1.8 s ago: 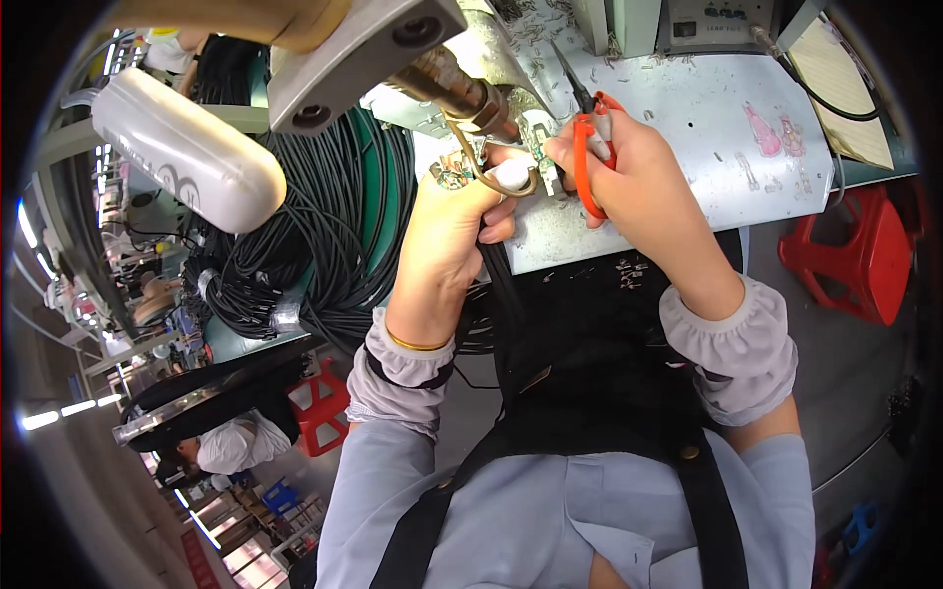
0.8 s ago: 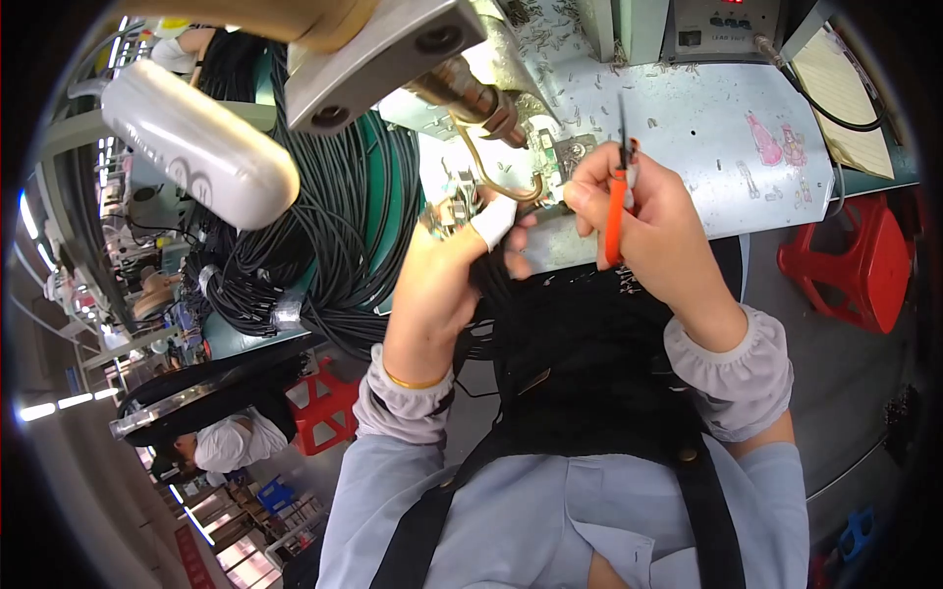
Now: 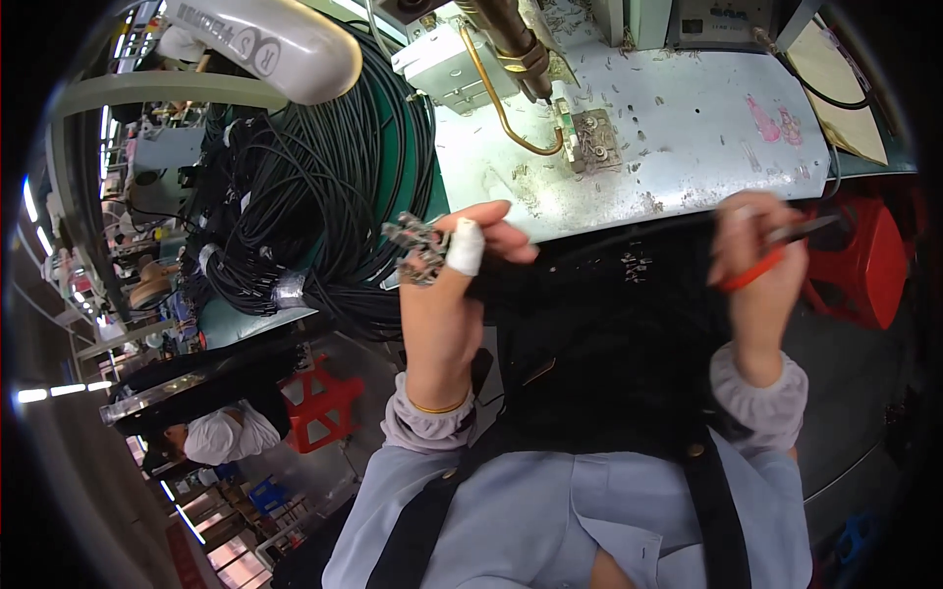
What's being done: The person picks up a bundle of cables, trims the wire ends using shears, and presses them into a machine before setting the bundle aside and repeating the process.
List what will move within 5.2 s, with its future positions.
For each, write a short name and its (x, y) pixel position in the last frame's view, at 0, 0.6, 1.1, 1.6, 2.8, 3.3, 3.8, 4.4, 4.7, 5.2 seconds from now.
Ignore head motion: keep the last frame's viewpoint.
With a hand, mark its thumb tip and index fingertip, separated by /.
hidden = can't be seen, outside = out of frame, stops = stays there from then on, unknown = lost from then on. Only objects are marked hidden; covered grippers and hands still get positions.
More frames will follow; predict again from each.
orange-handled shears: (778, 244) (657, 243) (611, 306) (627, 337) (601, 287) (624, 111) (601, 109) (631, 157) (636, 234) (606, 111)
bundle of black cables with metal connectors: (421, 247) (536, 297) (505, 260) (512, 274) (499, 287) (491, 144) (491, 149) (487, 186) (479, 263) (486, 145)
left hand: (490, 224)/(513, 205) (591, 297)/(592, 295) (553, 273)/(544, 253) (570, 302)/(562, 285) (558, 279)/(551, 258) (540, 137)/(537, 134) (538, 141)/(528, 147) (546, 200)/(543, 187) (544, 259)/(541, 242) (539, 135)/(538, 135)
right hand: (730, 209)/(726, 198) (599, 258)/(601, 268) (593, 267)/(592, 262) (617, 279)/(605, 278) (575, 298)/(605, 286) (594, 122)/(601, 138) (580, 132)/(578, 131) (583, 171)/(591, 182) (585, 240)/(584, 254) (590, 119)/(589, 124)

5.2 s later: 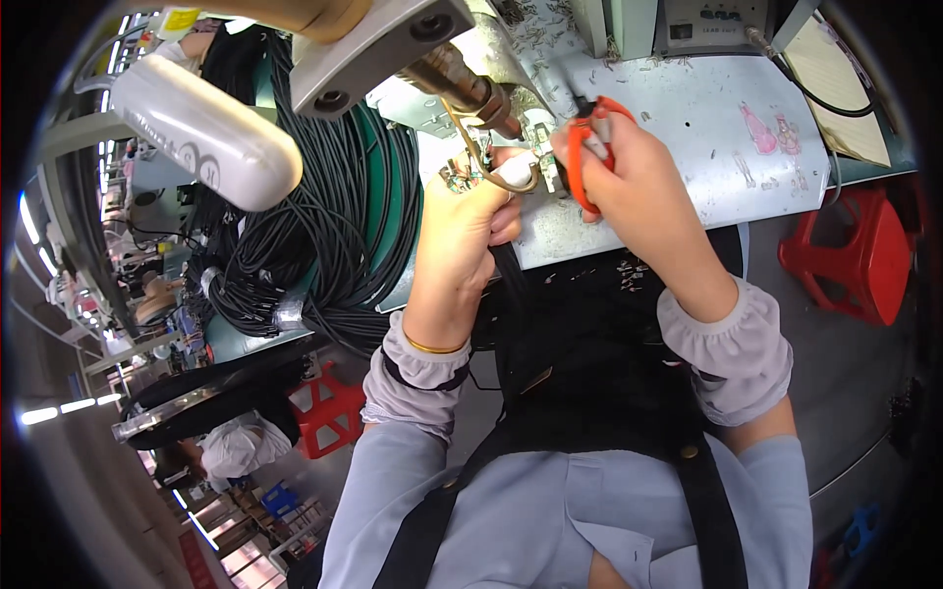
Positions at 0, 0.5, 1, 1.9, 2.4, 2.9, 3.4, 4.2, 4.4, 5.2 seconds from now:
orange-handled shears: (588, 130) (573, 135) (591, 148) (625, 251) (574, 344) (597, 361) (595, 354) (591, 323) (588, 319) (590, 128)
bundle of black cables with metal connectors: (466, 172) (471, 178) (464, 191) (505, 314) (479, 288) (483, 302) (499, 345) (481, 331) (482, 327) (465, 170)
left hand: (518, 160)/(519, 157) (517, 165)/(506, 166) (516, 183)/(517, 179) (541, 297)/(527, 271) (525, 309)/(521, 288) (539, 322)/(537, 298) (538, 321)/(525, 311) (536, 325)/(528, 306) (535, 321)/(528, 301) (517, 164)/(509, 160)
right hand: (571, 140)/(570, 143) (563, 154)/(559, 151) (562, 154)/(574, 163) (576, 263)/(591, 288) (558, 315)/(560, 296) (577, 313)/(550, 304) (573, 301)/(561, 301) (556, 344)/(601, 330) (555, 336)/(600, 328) (558, 148)/(565, 152)

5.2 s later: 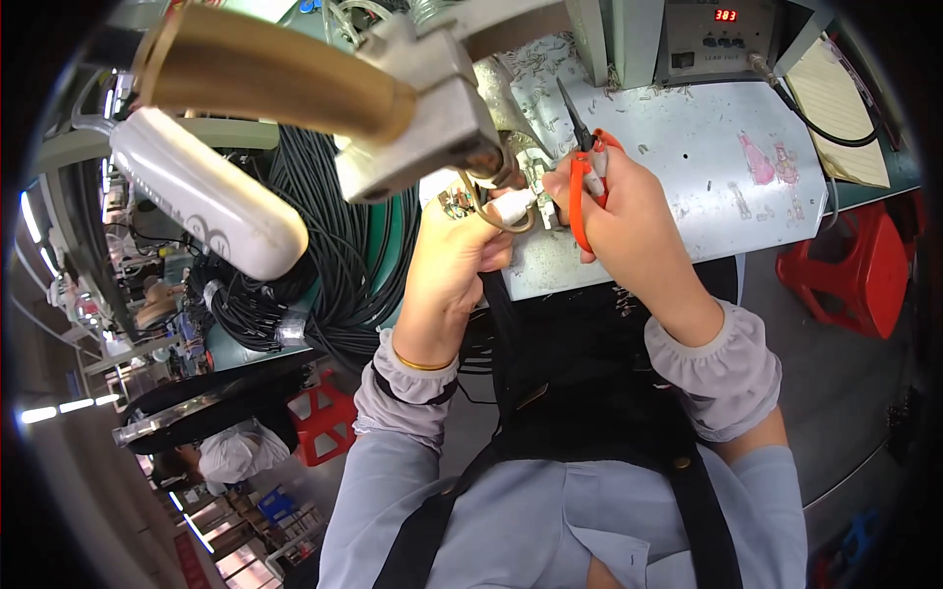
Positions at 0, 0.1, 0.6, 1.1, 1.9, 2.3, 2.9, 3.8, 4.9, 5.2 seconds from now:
orange-handled shears: (588, 161) (584, 163) (585, 168) (679, 299) (615, 325) (596, 315) (594, 386) (631, 353) (593, 172) (584, 168)
bundle of black cables with metal connectors: (464, 202) (464, 210) (463, 206) (480, 307) (510, 346) (489, 337) (481, 335) (475, 344) (463, 206) (465, 207)
left hand: (515, 197)/(507, 192) (511, 197)/(504, 195) (513, 198)/(510, 198) (520, 305)/(534, 281) (556, 362)/(561, 340) (532, 333)/(524, 314) (528, 353)/(528, 322) (533, 343)/(528, 324) (518, 195)/(520, 189) (519, 200)/(509, 197)
right hand: (556, 181)/(563, 183) (555, 181)/(562, 183) (557, 184)/(566, 188) (633, 254)/(637, 258) (574, 317)/(582, 315) (548, 338)/(562, 344) (576, 340)/(550, 332) (572, 346)/(586, 330) (574, 188)/(583, 192) (557, 187)/(566, 184)

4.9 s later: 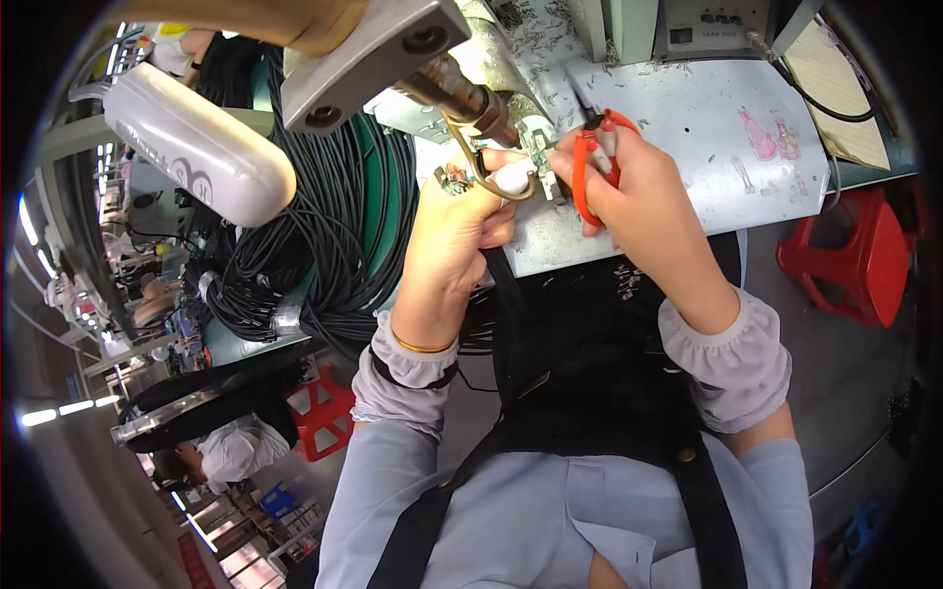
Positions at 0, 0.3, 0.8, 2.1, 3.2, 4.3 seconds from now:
orange-handled shears: (594, 144) (585, 142) (593, 148) (616, 294) (602, 354) (639, 343)
bundle of black cables with metal connectors: (461, 180) (463, 181) (461, 187) (514, 344) (490, 320) (517, 346)
left hand: (517, 167)/(520, 162) (519, 171)/(509, 169) (515, 179)/(512, 168) (554, 315)/(548, 297) (545, 318)/(540, 298) (548, 327)/(542, 303)
right hand: (575, 160)/(584, 165) (557, 161)/(566, 158) (559, 167)/(572, 169) (571, 307)/(582, 323) (596, 323)/(574, 298) (581, 313)/(582, 297)

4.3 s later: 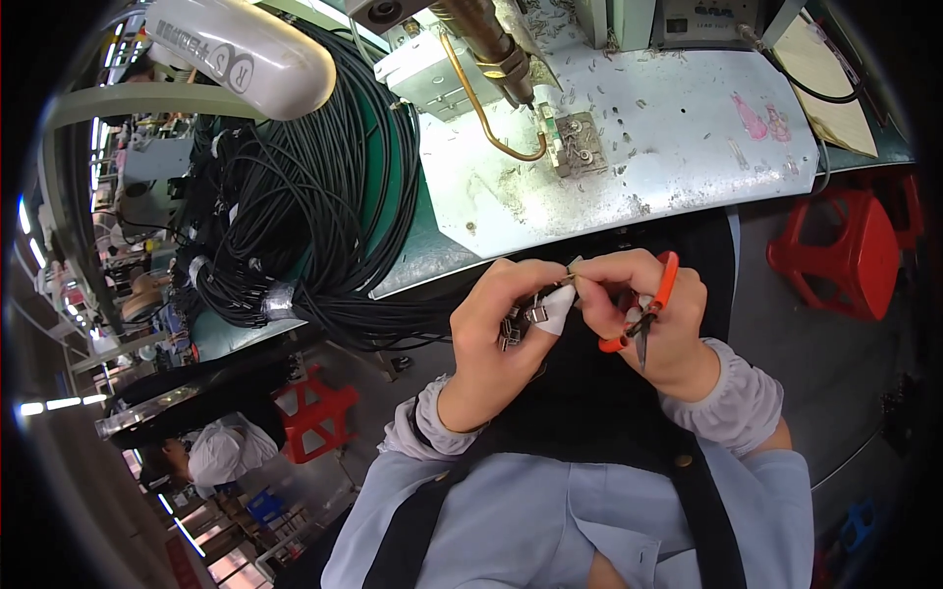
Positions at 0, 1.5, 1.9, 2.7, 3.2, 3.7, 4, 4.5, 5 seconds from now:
orange-handled shears: (647, 311) (619, 363) (617, 343) (621, 341) (660, 302) (621, 297) (598, 298) (620, 281) (593, 104)
bundle of black cables with metal connectors: (523, 318) (503, 285) (498, 283) (504, 283) (502, 285) (495, 296) (501, 305) (486, 229) (471, 152)
left hand: (552, 301)/(548, 272) (552, 284)/(559, 268) (555, 283)/(554, 259) (559, 279)/(560, 259) (556, 281)/(560, 263) (552, 283)/(546, 262) (561, 292)/(550, 265) (540, 227)/(539, 215) (521, 138)/(525, 140)
right hand: (588, 283)/(589, 265) (601, 288)/(597, 278) (596, 286)/(596, 262) (586, 303)/(590, 288) (583, 294)/(592, 261) (580, 320)/(611, 288) (576, 312)/(609, 293) (581, 270)/(594, 285) (559, 126)/(569, 136)

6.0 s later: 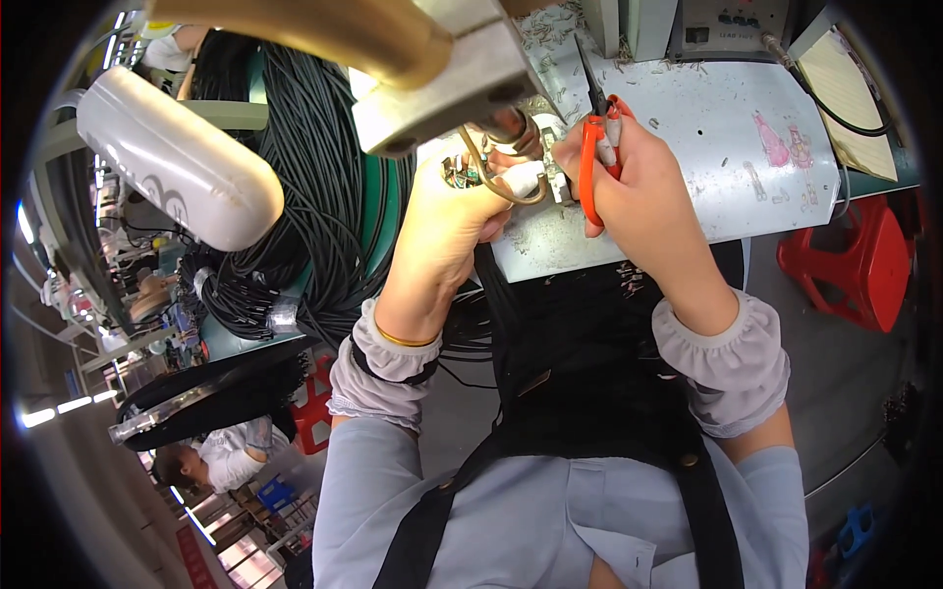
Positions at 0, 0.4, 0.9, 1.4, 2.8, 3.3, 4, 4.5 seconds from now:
orange-handled shears: (600, 130) (639, 176) (620, 277) (604, 267) (611, 361) (630, 318) (607, 389) (645, 291)
bundle of black cables with metal connectors: (466, 174) (461, 227) (532, 333) (496, 330) (488, 320) (492, 337) (484, 345) (490, 350)
left hand: (533, 174)/(521, 167) (521, 228)/(533, 212) (582, 330)/(592, 302) (543, 306)/(542, 295) (546, 322)/(542, 311) (546, 316)/(532, 297) (542, 334)/(544, 308) (549, 328)/(542, 306)
right hand: (572, 153)/(568, 153) (585, 193)/(586, 194) (578, 268)/(597, 271) (559, 289)/(574, 321) (593, 308)/(580, 305) (579, 310)/(579, 299) (599, 311)/(573, 309) (580, 310)/(573, 305)

